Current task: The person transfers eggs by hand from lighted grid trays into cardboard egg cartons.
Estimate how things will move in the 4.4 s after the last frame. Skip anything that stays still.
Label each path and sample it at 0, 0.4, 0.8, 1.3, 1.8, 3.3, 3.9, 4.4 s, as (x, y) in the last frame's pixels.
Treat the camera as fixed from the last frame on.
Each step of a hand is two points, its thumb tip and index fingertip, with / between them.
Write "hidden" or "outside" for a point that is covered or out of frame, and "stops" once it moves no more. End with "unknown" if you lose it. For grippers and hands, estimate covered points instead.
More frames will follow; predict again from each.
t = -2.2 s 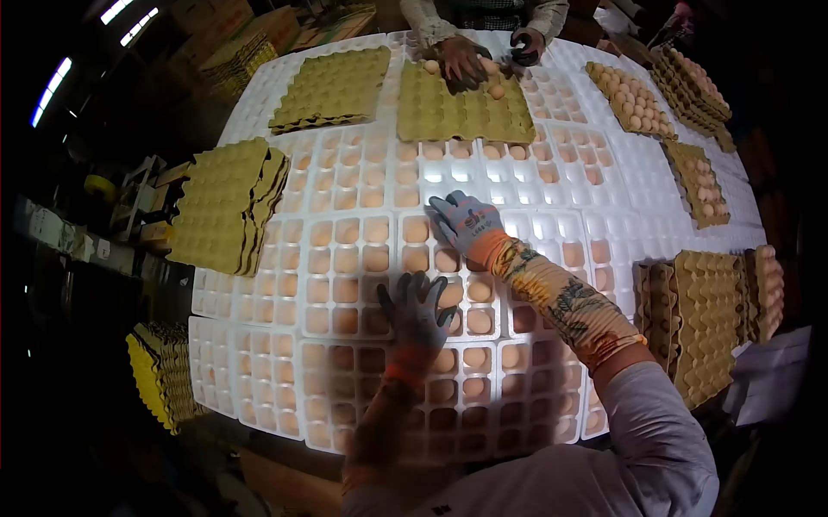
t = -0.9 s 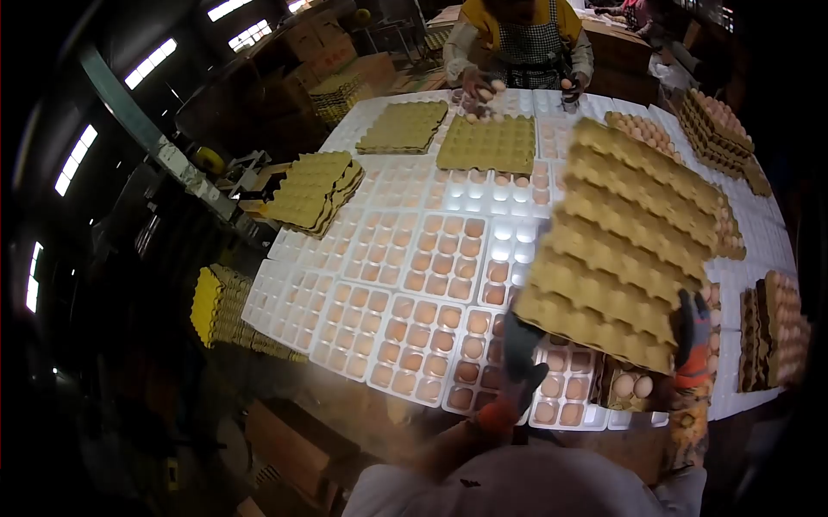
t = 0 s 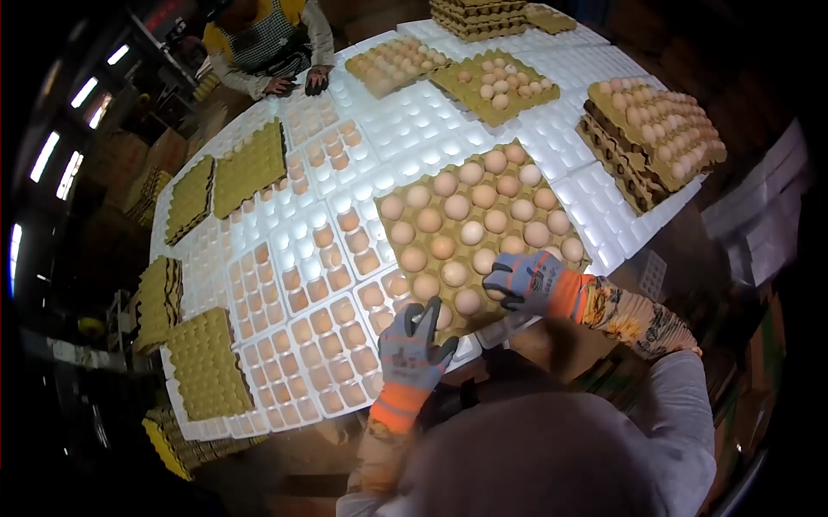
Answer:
left hand: (453, 340)/(439, 302) (411, 331)/(392, 307) (477, 317)/(459, 295) (434, 304)/(413, 277) (291, 266)/(281, 260) (310, 165)/(326, 159) (440, 100)/(436, 97) (427, 123)/(423, 82)
right hand: (505, 303)/(490, 283) (493, 276)/(491, 259) (484, 251)/(468, 237) (447, 250)/(441, 236) (296, 246)/(299, 228) (468, 117)/(440, 89) (626, 85)/(603, 26) (614, 111)/(509, 84)

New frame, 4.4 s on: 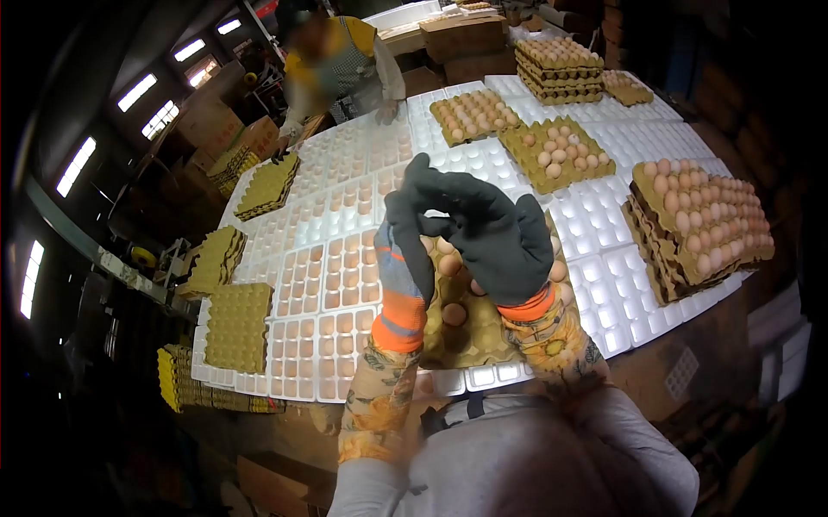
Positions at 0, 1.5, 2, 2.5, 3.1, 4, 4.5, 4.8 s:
left hand: (396, 196)/(416, 163) (469, 310)/(467, 269) (503, 325)/(508, 313) (453, 330)/(445, 297) (456, 266)/(455, 246) (391, 288)/(389, 272) (425, 276)/(420, 251) (446, 281)/(444, 247)
right hand: (540, 199)/(439, 178) (613, 190)/(583, 155) (537, 222)/(492, 208) (471, 302)/(470, 278) (473, 229)/(459, 219) (529, 157)/(527, 158) (488, 225)/(483, 228) (474, 289)/(473, 272)

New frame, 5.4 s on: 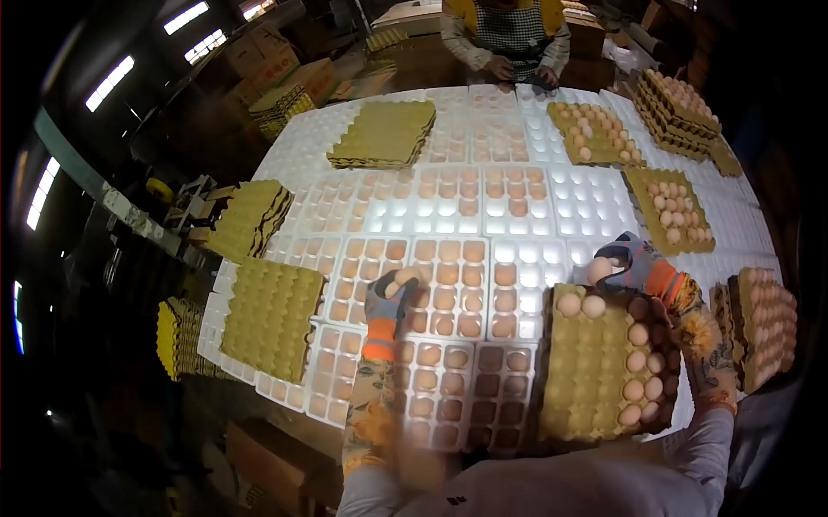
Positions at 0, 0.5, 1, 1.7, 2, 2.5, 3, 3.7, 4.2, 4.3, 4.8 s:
brown egg: (593, 305) hidden hidden (608, 297) hidden hidden hidden hidden hidden hidden hidden
left hand: (410, 283)/(396, 275) (380, 225)/(376, 218) (354, 187)/(352, 180) (534, 273)/(542, 238) (578, 311)/(580, 289) (642, 375)/(645, 354) (631, 314)/(628, 294) (441, 218)/(432, 205) (456, 196)/(461, 191) (497, 211)/(497, 199) (530, 239)/(528, 214)
right hand: (603, 287)/(598, 262) (424, 217)/(420, 204) (390, 204)/(386, 197) (615, 305)/(617, 282) (649, 345)/(654, 330) (715, 311)/(701, 296) (673, 294)/(673, 268) (480, 220)/(478, 206) (502, 210)/(498, 198) (535, 181)/(534, 181) (704, 286)/(692, 279)

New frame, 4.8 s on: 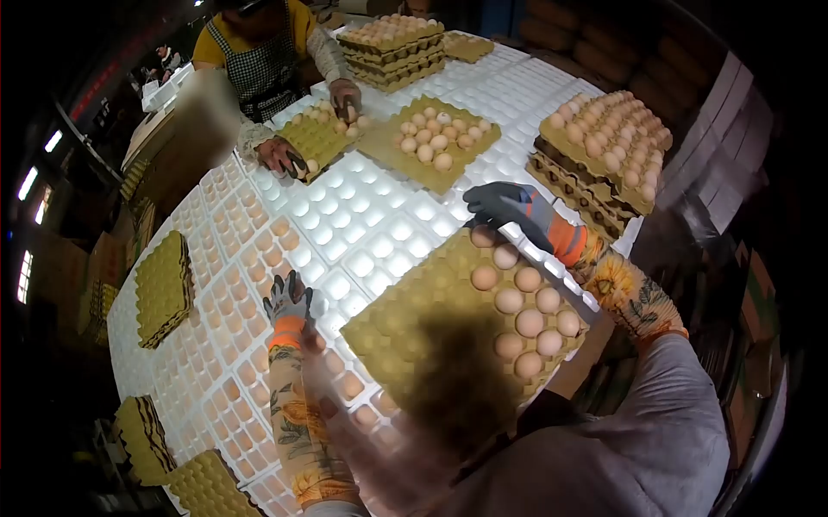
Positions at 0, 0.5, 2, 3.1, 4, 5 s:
brown egg: (568, 323) (568, 323) (568, 323) (568, 323) (568, 323) (529, 319)
left hand: (310, 292)/(293, 271) (502, 281)/(485, 253) (413, 357)/(377, 338) (311, 245)/(307, 237) (546, 376)/(525, 355) (542, 332)/(528, 306)
right hand: (486, 200)/(471, 201) (541, 222)/(524, 221) (422, 269)/(405, 247) (322, 216)/(313, 211) (602, 277)/(574, 274) (570, 230)/(564, 222)

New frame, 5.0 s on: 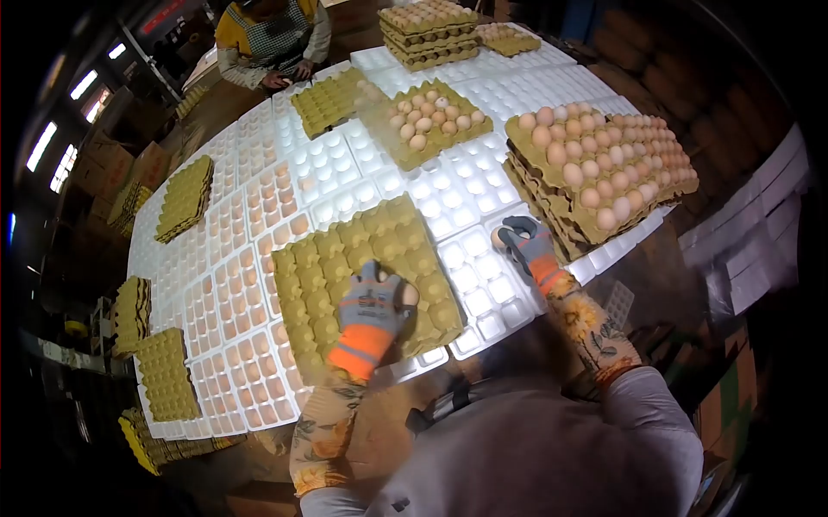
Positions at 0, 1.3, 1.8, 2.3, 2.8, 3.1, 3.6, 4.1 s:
cardboard egg tray: (365, 287) (365, 287) (300, 321) (200, 400) stops
left hand: (405, 309)/(397, 281) (508, 255)/(506, 232) (238, 382)/(234, 377) (360, 376)/(341, 342) (311, 341)/(313, 331) (372, 342)/(368, 317) (340, 335)/(341, 320) (410, 356)/(398, 324)
right hand: (500, 232)/(503, 224) (489, 249)/(480, 236) (437, 276)/(415, 259) (388, 333)/(387, 318) (426, 276)/(427, 276) (417, 284)/(415, 268) (433, 317)/(432, 295) (509, 276)/(519, 250)

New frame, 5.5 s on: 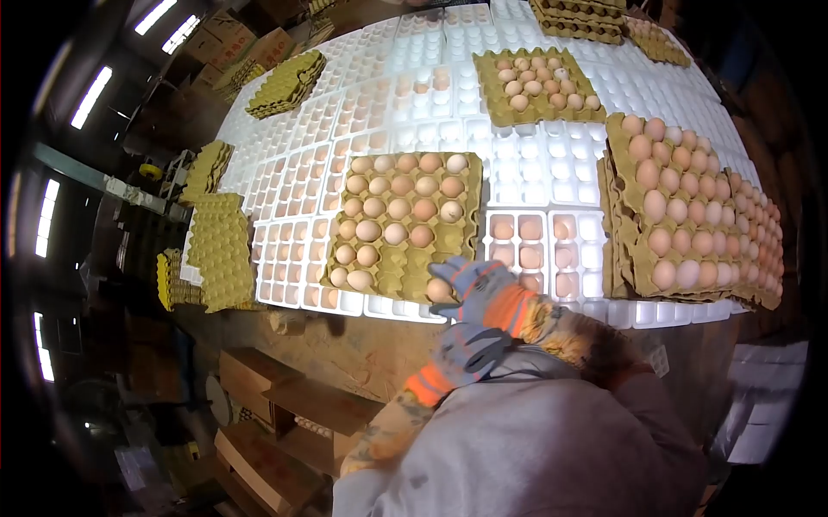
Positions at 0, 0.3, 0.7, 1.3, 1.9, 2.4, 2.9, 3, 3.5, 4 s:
brown egg: (439, 290) (459, 273) (489, 249) hidden hidden hidden hidden hidden hidden hidden
left hand: (489, 359)/(498, 342) (434, 302)/(444, 283) (413, 251)/(418, 222) (392, 246)/(394, 218) (394, 215)/(399, 196) (450, 306)/(464, 268) (574, 319)/(582, 287) (589, 291)/(594, 262) (550, 183)/(543, 163) (546, 163)/(546, 149)
right hand: (439, 305)/(436, 265) (437, 289)/(429, 255) (459, 236)/(459, 231) (421, 223)/(416, 201) (421, 195)/(422, 177) (576, 335)/(595, 318) (602, 331)/(620, 313) (596, 327)/(613, 306) (578, 226)/(593, 198) (576, 139)/(581, 130)

